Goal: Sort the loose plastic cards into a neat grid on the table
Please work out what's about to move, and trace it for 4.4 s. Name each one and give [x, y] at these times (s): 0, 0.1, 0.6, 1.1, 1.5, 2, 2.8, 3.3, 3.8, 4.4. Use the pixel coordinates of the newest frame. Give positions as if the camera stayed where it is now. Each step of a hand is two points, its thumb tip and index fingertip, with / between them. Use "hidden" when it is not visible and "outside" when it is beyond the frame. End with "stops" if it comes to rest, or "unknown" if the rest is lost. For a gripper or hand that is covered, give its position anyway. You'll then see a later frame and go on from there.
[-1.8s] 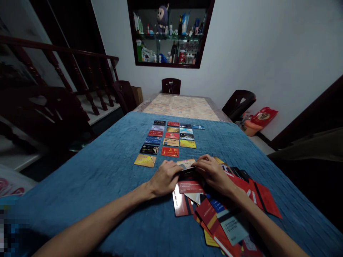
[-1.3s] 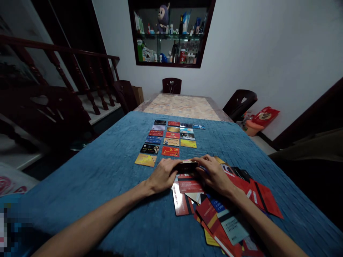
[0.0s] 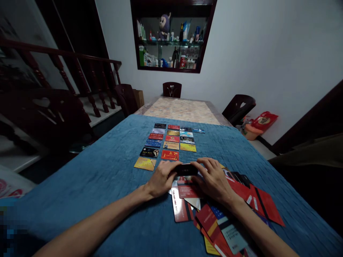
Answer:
black plastic card: [186, 169] [186, 169] [188, 166] [198, 157] [202, 141] [202, 134] stops
left hand: [176, 172]/[183, 165] [176, 172]/[183, 163] [178, 172]/[185, 159] [188, 163]/[193, 152] [196, 147]/[197, 141] [197, 137]/[197, 133] [196, 137]/[196, 135] [196, 136]/[196, 135] [197, 136]/[197, 135] [202, 144]/[205, 143]
right hand: [195, 173]/[190, 164] [195, 172]/[190, 163] [196, 171]/[191, 159] [204, 164]/[200, 151] [208, 147]/[206, 140] [205, 139]/[204, 134] [205, 138]/[203, 135] [205, 138]/[203, 135] [205, 138]/[203, 134] [211, 143]/[208, 141]

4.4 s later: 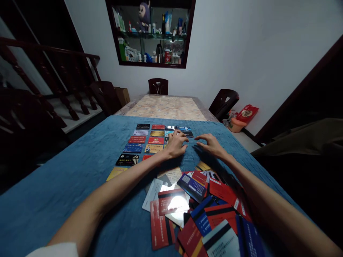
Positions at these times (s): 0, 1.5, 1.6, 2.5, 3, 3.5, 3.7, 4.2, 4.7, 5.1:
dark blue-purple plastic card: [192, 187] [192, 189] [192, 188] [192, 176] [192, 174] [191, 173] [190, 171] [189, 171] [189, 169] [191, 168]
left hand: [187, 146]/[189, 144] [179, 189]/[188, 187] [180, 188]/[188, 186] [176, 174]/[187, 172] [177, 174]/[188, 169] [177, 173]/[187, 170] [177, 171]/[186, 167] [176, 169]/[185, 165] [177, 169]/[185, 160] [180, 172]/[187, 161]
right hand: [196, 143]/[193, 141] [197, 201]/[198, 194] [198, 199]/[200, 195] [206, 178]/[197, 175] [205, 177]/[197, 171] [202, 176]/[196, 171] [197, 178]/[195, 168] [195, 178]/[195, 165] [196, 177]/[195, 163] [197, 177]/[196, 162]

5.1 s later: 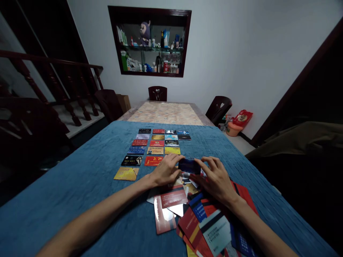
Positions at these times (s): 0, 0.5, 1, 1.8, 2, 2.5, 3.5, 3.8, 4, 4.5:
dark blue-purple plastic card: [189, 166] [190, 166] [190, 149] [188, 141] stops
left hand: [180, 170]/[186, 160] [181, 171]/[187, 158] [183, 155]/[185, 147] [182, 146]/[182, 142] [182, 145]/[182, 142] [182, 145]/[182, 144] [182, 146]/[183, 146] [182, 145]/[183, 146] [182, 146]/[184, 146] [189, 153]/[192, 153]
right hand: [194, 173]/[194, 160] [198, 172]/[194, 159] [197, 155]/[194, 146] [192, 147]/[190, 142] [192, 147]/[190, 141] [192, 147]/[190, 143] [191, 147]/[190, 143] [194, 147]/[191, 144] [196, 148]/[193, 145] [209, 157]/[206, 155]

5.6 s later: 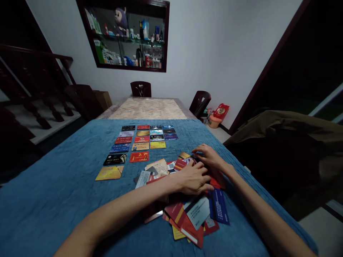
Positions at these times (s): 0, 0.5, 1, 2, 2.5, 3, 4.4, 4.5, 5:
red plastic card: hidden [194, 172] [190, 172] [185, 170] [186, 168] [185, 165] [182, 156] stops
left hand: [214, 190]/[208, 184] [196, 182]/[188, 177] [188, 179]/[183, 173] [183, 176]/[180, 174] [181, 175]/[177, 177] [176, 166]/[177, 169] [171, 159]/[176, 162] [172, 158]/[178, 161] [176, 157]/[178, 158]
right hand: [194, 154]/[191, 155] [195, 161]/[187, 161] [200, 170]/[186, 164] [188, 171]/[183, 166] [188, 171]/[183, 166] [189, 164]/[185, 163] [190, 155]/[188, 155] [189, 155]/[188, 154] [183, 157]/[182, 156]

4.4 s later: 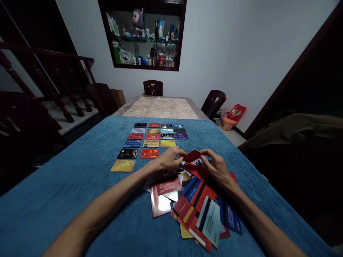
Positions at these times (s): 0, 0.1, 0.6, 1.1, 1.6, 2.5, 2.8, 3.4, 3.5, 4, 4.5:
red plastic card: [192, 156] [192, 156] [191, 155] [185, 157] [178, 161] [173, 160] stops
left hand: [181, 157]/[186, 161] [182, 157]/[187, 160] [186, 156]/[188, 157] [180, 155]/[183, 155] [168, 163]/[173, 162] [162, 161]/[167, 158] [162, 159]/[167, 155] [162, 159]/[167, 151] [163, 160]/[168, 152] [165, 164]/[171, 153] [164, 162]/[169, 150]
right hand: [201, 155]/[199, 155] [201, 155]/[199, 154] [194, 157]/[192, 155] [190, 161]/[186, 159] [187, 163]/[184, 162] [180, 161]/[177, 155] [180, 161]/[177, 154] [182, 160]/[177, 152] [182, 160]/[177, 152] [183, 162]/[178, 153] [181, 160]/[175, 149]

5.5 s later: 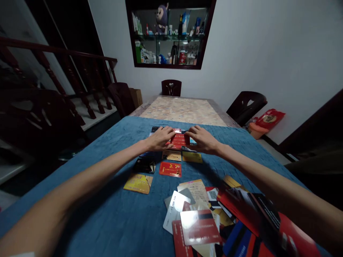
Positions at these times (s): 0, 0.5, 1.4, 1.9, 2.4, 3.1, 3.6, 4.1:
red plastic card: [180, 140] [173, 129] [173, 130] [174, 130] [174, 130] stops
left hand: [172, 145]/[175, 137] [168, 134]/[168, 131] [168, 133]/[168, 133] [169, 133]/[170, 133] [169, 133]/[169, 133] [167, 133]/[170, 130] [172, 133]/[176, 131] [188, 150]/[189, 151]
right hand: [187, 144]/[185, 138] [180, 134]/[179, 131] [179, 133]/[178, 132] [179, 134]/[179, 133] [180, 133]/[179, 134] [179, 134]/[179, 131] [186, 132]/[185, 132] [206, 148]/[204, 149]

